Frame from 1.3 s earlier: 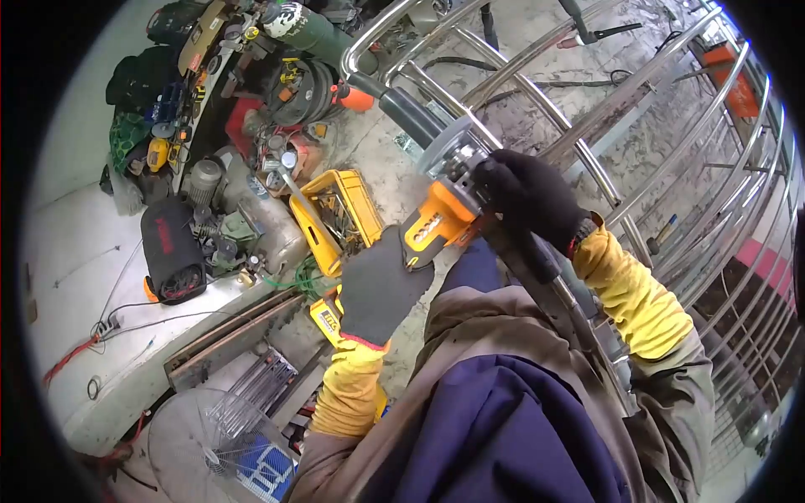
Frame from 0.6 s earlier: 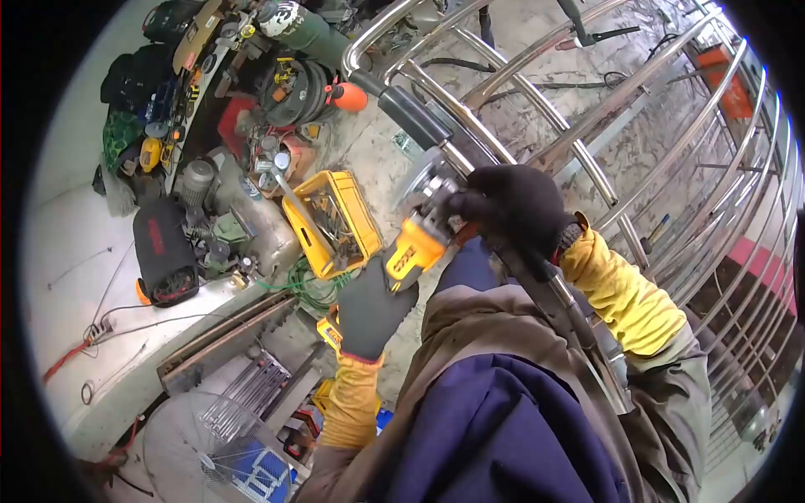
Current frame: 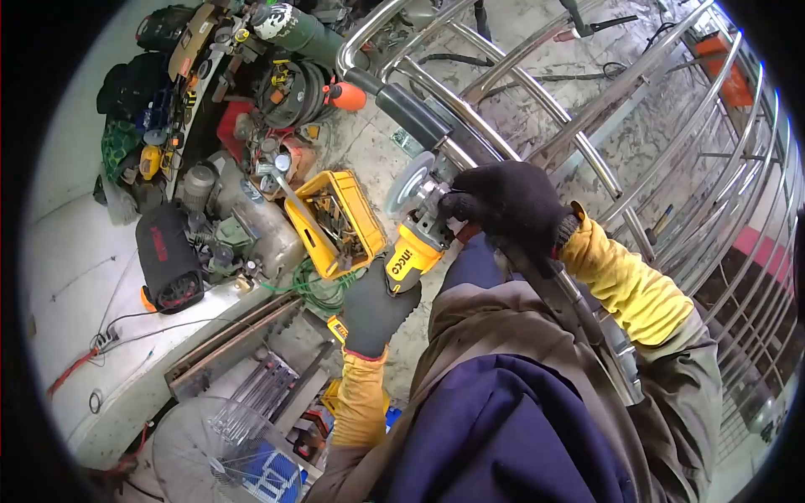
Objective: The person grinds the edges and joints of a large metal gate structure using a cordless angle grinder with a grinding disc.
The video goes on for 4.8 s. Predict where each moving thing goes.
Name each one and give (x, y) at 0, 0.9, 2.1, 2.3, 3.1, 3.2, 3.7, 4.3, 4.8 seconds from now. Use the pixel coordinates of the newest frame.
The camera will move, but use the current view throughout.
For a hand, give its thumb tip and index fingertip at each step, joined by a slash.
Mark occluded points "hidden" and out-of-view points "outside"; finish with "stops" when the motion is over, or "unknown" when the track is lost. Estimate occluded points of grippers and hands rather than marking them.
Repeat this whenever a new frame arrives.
yellow cordless angle grinder: (405, 262) (415, 250) (407, 252) (413, 247) (410, 248) (406, 258) (376, 308) (412, 390) (442, 421)
left hand: (415, 280)/(393, 266) (421, 279)/(394, 262) (412, 283)/(386, 264) (419, 279)/(391, 259) (419, 271)/(393, 254) (416, 279)/(390, 260) (404, 323)/(396, 316) (441, 396)/(434, 391) (466, 424)/(458, 423)
right hand: (450, 210)/(461, 199) (472, 179)/(474, 184) (465, 187)/(470, 183) (471, 180)/(475, 181) (465, 183)/(471, 189) (464, 189)/(470, 188) (644, 258)/(625, 230) (628, 428)/(646, 388) (629, 414)/(639, 396)

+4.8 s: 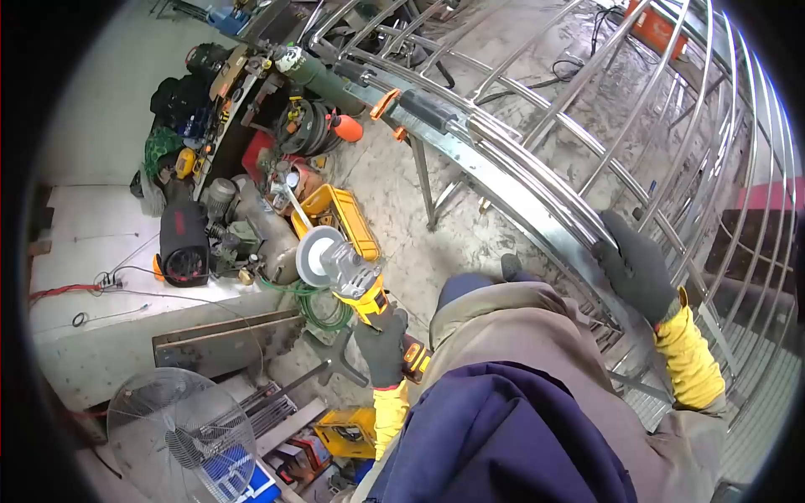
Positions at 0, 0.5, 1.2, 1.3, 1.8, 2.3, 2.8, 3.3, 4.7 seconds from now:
yellow cordless angle grinder: (366, 301) (357, 340) (363, 367) (365, 367) (372, 347) (372, 348) (345, 318) (373, 294) (418, 50)
left hand: (397, 313)/(389, 313) (385, 351)/(376, 349) (384, 379)/(378, 377) (386, 381)/(379, 378) (392, 367)/(386, 361) (390, 365)/(384, 358) (363, 337)/(362, 323) (408, 328)/(406, 312) (278, 218)/(284, 224)
right hand: (603, 248)/(603, 219) (602, 244)/(609, 215) (597, 236)/(610, 209) (596, 236)/(609, 207) (595, 237)/(609, 205) (598, 231)/(616, 199) (401, 320)/(388, 290) (382, 305)/(376, 292) (435, 6)/outside

